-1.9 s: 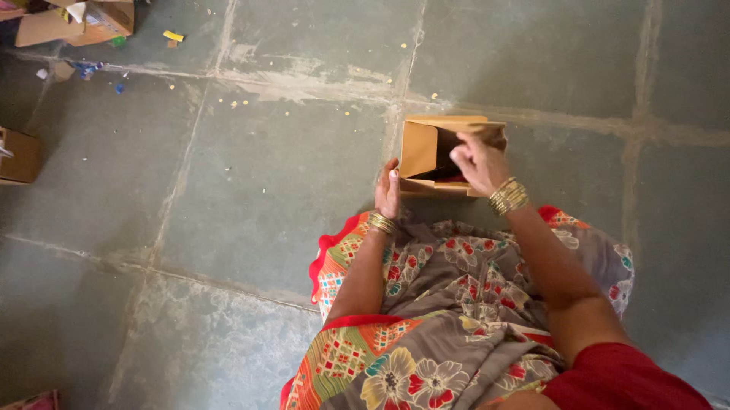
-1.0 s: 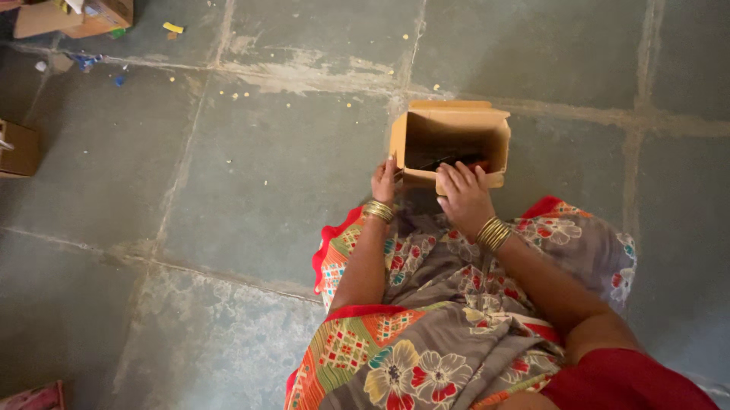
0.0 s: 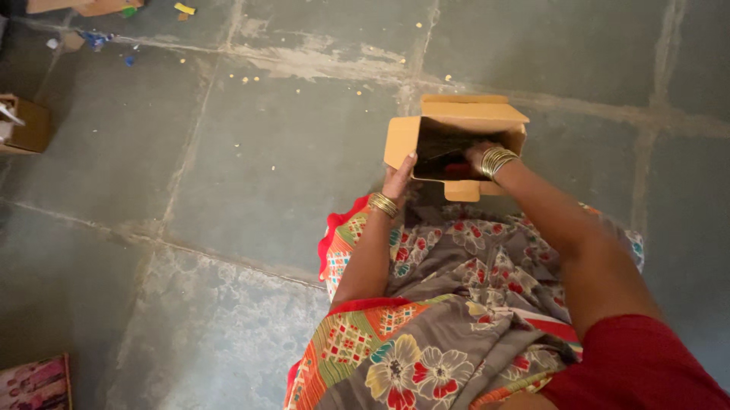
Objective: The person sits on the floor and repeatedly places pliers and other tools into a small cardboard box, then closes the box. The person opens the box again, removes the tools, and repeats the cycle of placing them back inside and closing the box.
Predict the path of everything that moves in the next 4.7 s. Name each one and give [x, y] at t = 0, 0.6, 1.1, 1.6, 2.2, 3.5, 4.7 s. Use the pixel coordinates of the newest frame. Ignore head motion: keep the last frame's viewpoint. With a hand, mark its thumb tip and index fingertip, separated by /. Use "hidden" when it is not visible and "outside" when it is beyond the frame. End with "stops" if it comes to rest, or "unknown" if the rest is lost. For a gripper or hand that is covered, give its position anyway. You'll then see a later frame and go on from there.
small cardboard box: [459, 146] [460, 144] [464, 133] [457, 133] [459, 131] [453, 144] [454, 147]
red-handled pliers: [456, 167] [452, 168] [503, 135] [564, 123] [539, 140] [541, 151] [541, 151]
left hand: [412, 155]/[409, 148] [408, 153]/[413, 149] [412, 152]/[418, 151] [394, 153]/[400, 154] [387, 152]/[394, 149] [412, 158]/[412, 154] [413, 166]/[412, 158]
right hand: [468, 161]/[468, 158] [472, 165]/[470, 159] [515, 168]/[521, 130] [548, 143]/[563, 143] [520, 165]/[557, 152] [451, 182]/[452, 176] [447, 178]/[447, 173]

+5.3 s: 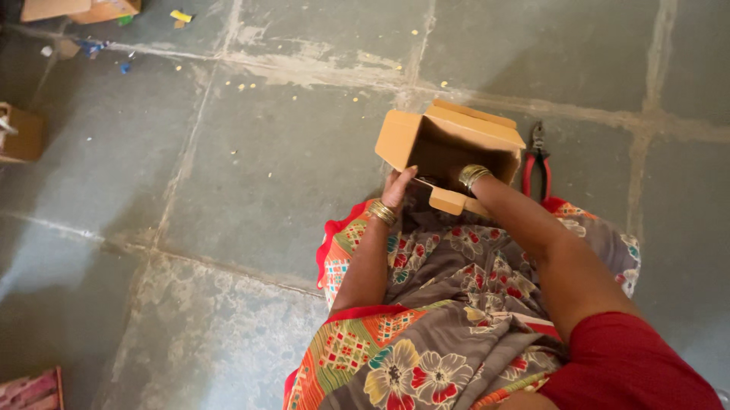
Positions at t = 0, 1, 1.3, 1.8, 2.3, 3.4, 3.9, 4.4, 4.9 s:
left hand: [412, 170]/[414, 165] [409, 162]/[413, 160] [409, 163]/[411, 157] [412, 167]/[410, 161] [378, 160]/[392, 163] [395, 164]/[407, 169] [397, 164]/[407, 167] [408, 163]/[411, 168] [407, 165]/[410, 168]
right hand: [452, 179]/[450, 178] [559, 161]/[567, 164] [554, 160]/[564, 170] [570, 126]/[572, 118] [452, 165]/[450, 162] [451, 180]/[450, 180] [453, 183]/[453, 183] stops

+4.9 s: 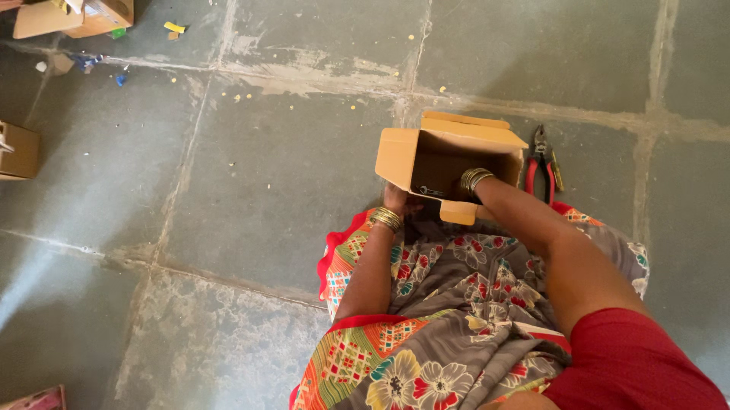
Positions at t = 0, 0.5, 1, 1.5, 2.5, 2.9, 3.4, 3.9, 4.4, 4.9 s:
small cardboard box: [455, 164] [452, 164] [451, 161] [449, 160] [453, 161] [468, 156] [481, 146] [522, 129] [547, 114] [486, 100]
small silver wrench: [430, 191] [432, 191] [486, 145] [576, 136] hidden hidden hidden hidden [554, 187] [554, 187]
left hand: [407, 175]/[410, 177] [404, 176]/[409, 178] [402, 174]/[407, 179] [399, 174]/[405, 186] [401, 176]/[403, 181] [396, 174]/[402, 181] [380, 168]/[391, 176] [383, 170]/[391, 177] [385, 169]/[393, 176] [379, 167]/[392, 174]
right hand: [456, 194]/[456, 194] [457, 187]/[458, 187] [521, 162]/[516, 156] [563, 161]/[564, 156] [459, 207]/[468, 197] [472, 190]/[480, 181] [532, 159]/[530, 150] [581, 156]/[571, 150] [588, 154]/[574, 147] [517, 126]/[522, 128]

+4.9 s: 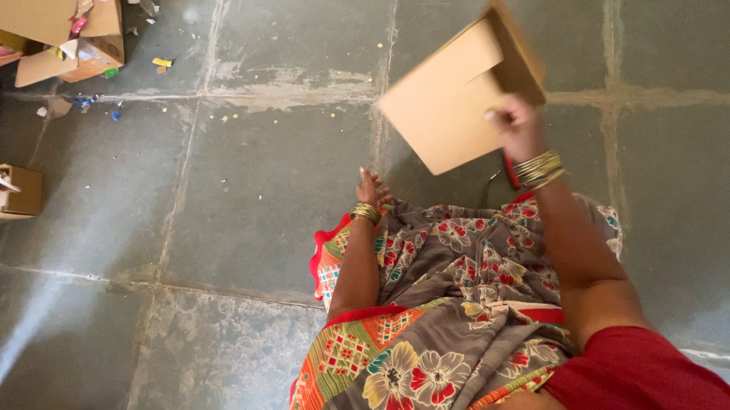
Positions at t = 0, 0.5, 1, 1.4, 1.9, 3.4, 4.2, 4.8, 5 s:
small cardboard box: [460, 91] [427, 133] [422, 132] [422, 132] [422, 132] [422, 132] [422, 132] [424, 129] [427, 141]
curved metal tweezers: [489, 188] [489, 188] [489, 188] [492, 172] [494, 151] [420, 126] hidden hidden hidden
left hand: [362, 166]/[377, 173] [355, 168]/[370, 172] [355, 169]/[371, 174] [354, 171]/[370, 176] [355, 171]/[371, 177] [383, 171]/[384, 168] stops
right hand: [489, 113]/[494, 115] [441, 163]/[438, 152] [526, 149]/[523, 156] [484, 185]/[487, 187] [504, 141]/[500, 138] [437, 128]/[433, 127] [429, 149]/[428, 147] [429, 166]/[424, 156] [430, 175]/[428, 165]

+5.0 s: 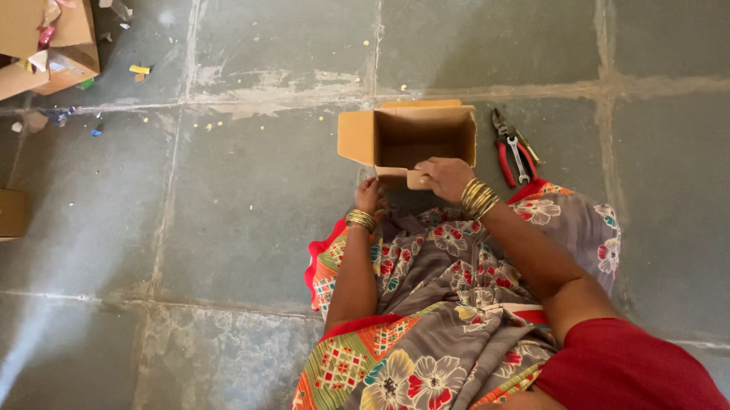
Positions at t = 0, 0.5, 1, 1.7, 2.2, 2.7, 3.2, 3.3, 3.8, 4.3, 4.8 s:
thin yellowish screwdriver: [529, 149] [529, 149] [529, 149] [529, 149] [529, 149] [529, 149] [525, 140] [524, 143] [517, 157] [525, 114] [416, 142]
small silver wrench: [518, 161] [518, 161] [511, 147] [432, 127] [406, 167] hidden hidden hidden hidden hidden hidden
right hand: [422, 178]/[419, 168] [518, 156]/[523, 151] [515, 162]/[517, 162] [448, 133]/[442, 132] [429, 146]/[422, 142] [537, 138]/[548, 134] [517, 145]/[530, 148] [514, 151]/[527, 153] [509, 159]/[518, 164] [521, 118]/[523, 115] [438, 146]/[431, 140]

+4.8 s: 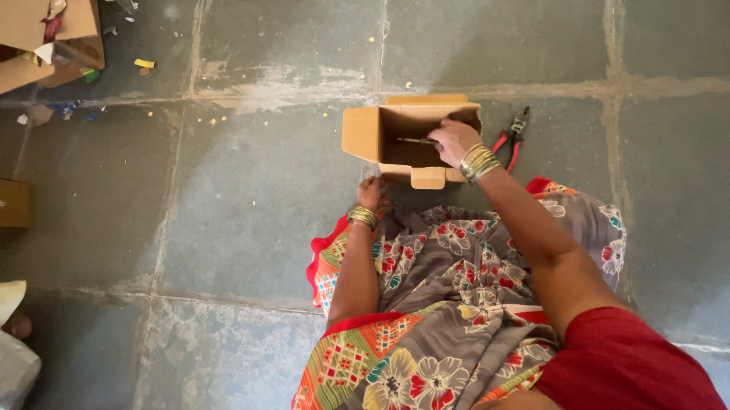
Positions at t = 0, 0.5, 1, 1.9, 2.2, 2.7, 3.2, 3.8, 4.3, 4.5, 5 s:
red-handled pliers: [512, 139] [512, 139] [513, 132] [433, 138] [418, 154] [429, 155] stops
left hand: [379, 176]/[383, 180] [380, 178]/[382, 177] [379, 178]/[380, 178] [356, 168]/[372, 163] [357, 168]/[374, 164] [355, 169]/[372, 164] [355, 169]/[369, 162] [364, 165]/[371, 161] [374, 154]/[377, 162] [372, 154]/[375, 153] [371, 153]/[372, 144]
right hand: [439, 145]/[432, 138] [519, 123]/[538, 110] [493, 146]/[523, 125] [466, 161]/[447, 142] [437, 160]/[422, 152] [447, 134]/[439, 133] [469, 174]/[461, 138] [471, 147]/[469, 130] [459, 86]/[453, 77] [450, 107]/[471, 67] [461, 137]/[459, 121]

